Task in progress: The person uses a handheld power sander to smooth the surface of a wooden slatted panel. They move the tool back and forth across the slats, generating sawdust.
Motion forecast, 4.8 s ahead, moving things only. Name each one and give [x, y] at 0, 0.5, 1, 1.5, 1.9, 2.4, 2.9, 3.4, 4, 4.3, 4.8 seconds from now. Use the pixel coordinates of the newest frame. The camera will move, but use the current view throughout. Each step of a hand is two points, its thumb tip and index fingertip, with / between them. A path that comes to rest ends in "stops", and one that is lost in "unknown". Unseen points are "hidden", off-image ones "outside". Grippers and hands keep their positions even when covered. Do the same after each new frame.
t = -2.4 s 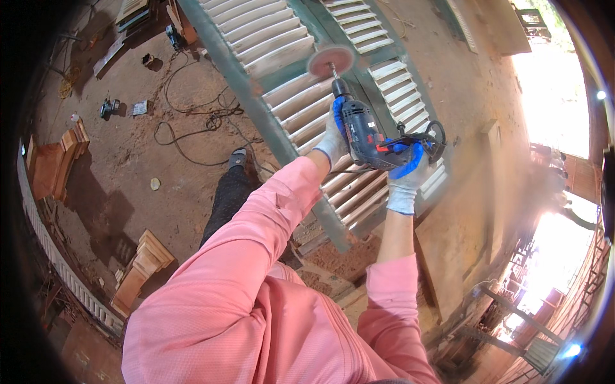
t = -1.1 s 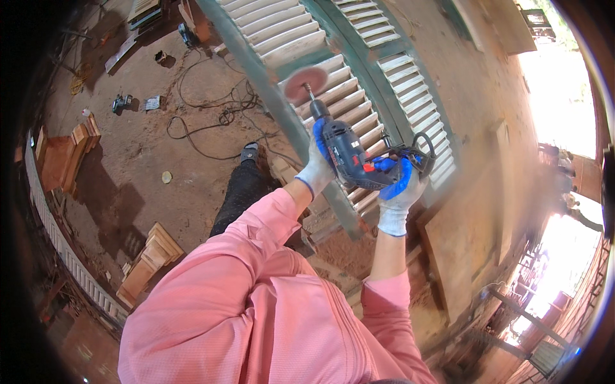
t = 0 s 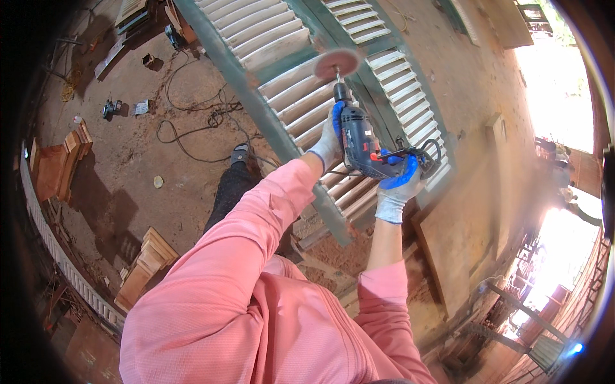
dark blue corded drill with sanding disc: [358, 140] [345, 150] [334, 161] [330, 171] [335, 170] [361, 147] [354, 142] [355, 144] [347, 153] [347, 155] [338, 159]
left hand: [339, 101]/[361, 108] [321, 117]/[347, 122] [311, 130]/[337, 134] [303, 137]/[333, 141] [309, 135]/[339, 141] [344, 109]/[364, 118] [332, 109]/[355, 115] [330, 113]/[352, 117] [327, 121]/[352, 125] [325, 124]/[350, 129] [315, 129]/[340, 133]
right hand: [412, 157]/[414, 149] [404, 162]/[404, 150] [394, 168]/[399, 154] [396, 184]/[406, 168] [400, 183]/[402, 167] [415, 169]/[418, 158] [417, 147]/[416, 137] [408, 154]/[410, 138] [403, 179]/[393, 174] [402, 184]/[393, 176] [392, 181]/[387, 173]

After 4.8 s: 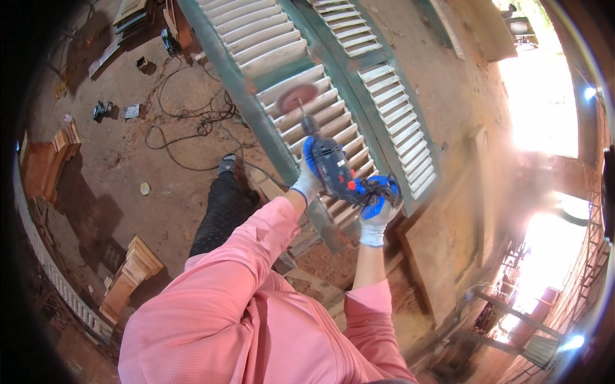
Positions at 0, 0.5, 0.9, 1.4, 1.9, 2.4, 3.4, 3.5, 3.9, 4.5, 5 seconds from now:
dark blue corded drill with sanding disc: [332, 166] [341, 158] [340, 159] [331, 167] [348, 155] [317, 154] [320, 133] [322, 138] [349, 165] [355, 171] [351, 186]
left hand: [310, 137]/[334, 142] [319, 129]/[339, 135] [318, 130]/[339, 136] [308, 138]/[331, 143] [327, 122]/[354, 131] [294, 123]/[325, 129] [304, 115]/[329, 116] [304, 118]/[330, 120] [329, 134]/[355, 142] [330, 140]/[354, 146] [331, 151]/[354, 160]
right hand: [385, 186]/[380, 179] [395, 173]/[397, 161] [396, 172]/[394, 164] [386, 178]/[386, 167] [404, 170]/[406, 163] [395, 175]/[379, 166] [386, 131]/[390, 123] [389, 140]/[391, 133] [414, 178]/[406, 171] [411, 181]/[410, 169] [407, 199]/[412, 188]

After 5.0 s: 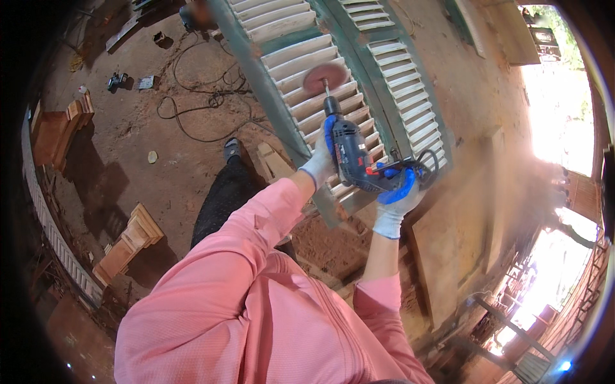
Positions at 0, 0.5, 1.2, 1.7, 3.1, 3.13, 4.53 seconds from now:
dark blue corded drill with sanding disc: [350, 151] [328, 163] [340, 155] [362, 141] [361, 152] [361, 152] [335, 174]
left hand: [332, 115]/[356, 126] [307, 124]/[333, 136] [321, 115]/[344, 128] [353, 101]/[366, 111] [349, 112]/[366, 124] [348, 113]/[365, 125] [313, 134]/[338, 146]
right hand: [410, 169]/[416, 158] [391, 182]/[394, 171] [399, 172]/[400, 164] [410, 167]/[409, 163] [418, 178]/[415, 172] [420, 179]/[414, 173] [402, 194]/[389, 190]

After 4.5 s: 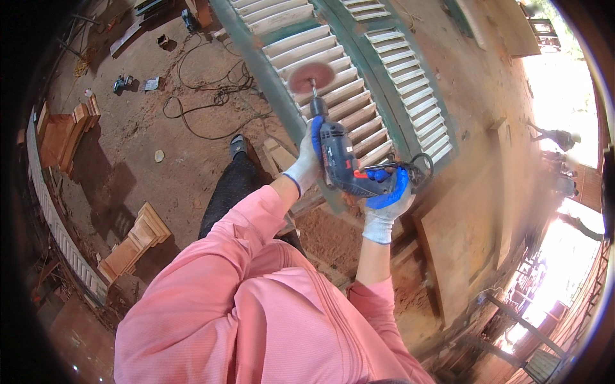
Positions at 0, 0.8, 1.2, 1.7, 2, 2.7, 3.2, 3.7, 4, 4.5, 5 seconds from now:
dark blue corded drill with sanding disc: [338, 155] [344, 143] [352, 129] [376, 111] [372, 110] [372, 108] [365, 115] [351, 122] [355, 119] [370, 133] [377, 135]
left hand: [316, 117]/[341, 128] [320, 111]/[348, 120] [324, 105]/[351, 109] [349, 85]/[373, 93] [353, 85]/[371, 89] [349, 89]/[370, 92] [338, 98]/[365, 97] [324, 101]/[350, 100] [331, 94]/[351, 98] [346, 105]/[369, 110] [358, 103]/[380, 114]
right hand: [406, 171]/[393, 167] [407, 157]/[413, 145] [417, 118]/[408, 112] [427, 107]/[430, 94] [429, 102]/[426, 95] [425, 89]/[419, 83] [418, 87]/[410, 83] [404, 95]/[399, 89] [416, 100]/[410, 89] [428, 121]/[421, 111] [429, 152]/[427, 142]

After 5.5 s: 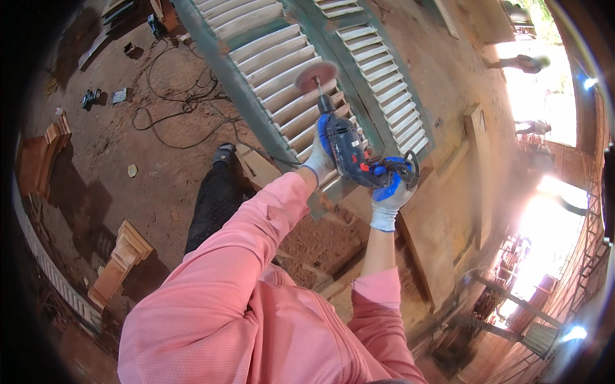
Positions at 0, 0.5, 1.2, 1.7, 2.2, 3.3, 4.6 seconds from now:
dark blue corded drill with sanding disc: [345, 146] [335, 157] [331, 159] [340, 153] [349, 138] [347, 154] [317, 171]
left hand: [324, 115]/[348, 121] [310, 125]/[337, 130] [304, 131]/[332, 133] [314, 125]/[336, 129] [323, 111]/[345, 115] [325, 120]/[350, 129] [292, 134]/[323, 144]
right hand: [403, 165]/[400, 152] [395, 176]/[393, 162] [393, 167]/[391, 154] [399, 152]/[395, 137] [409, 130]/[407, 115] [410, 167]/[410, 153] [382, 191]/[382, 178]

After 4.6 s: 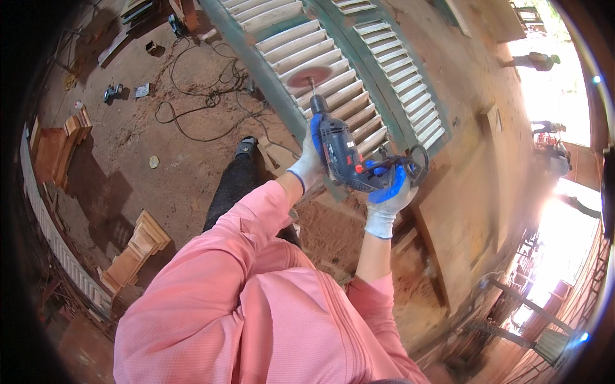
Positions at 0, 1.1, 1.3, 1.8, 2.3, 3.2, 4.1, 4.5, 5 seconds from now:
dark blue corded drill with sanding disc: [339, 149] [367, 129] [377, 133] [380, 134] [368, 149] [355, 177] [178, 181] [246, 252] [338, 234]
left hand: [315, 116]/[345, 126] [344, 100]/[369, 108] [355, 104]/[374, 110] [358, 107]/[379, 113] [341, 119]/[364, 123] [333, 140]/[356, 148] [173, 141]/[189, 158] [263, 205]/[269, 226] [347, 200]/[355, 214]
right hand: [400, 166]/[400, 154] [426, 135]/[435, 117] [429, 139]/[435, 123] [433, 142]/[436, 125] [422, 157]/[421, 140] [414, 195]/[408, 188] [258, 282]/[260, 277] [312, 360]/[314, 360] [384, 268]/[378, 257]

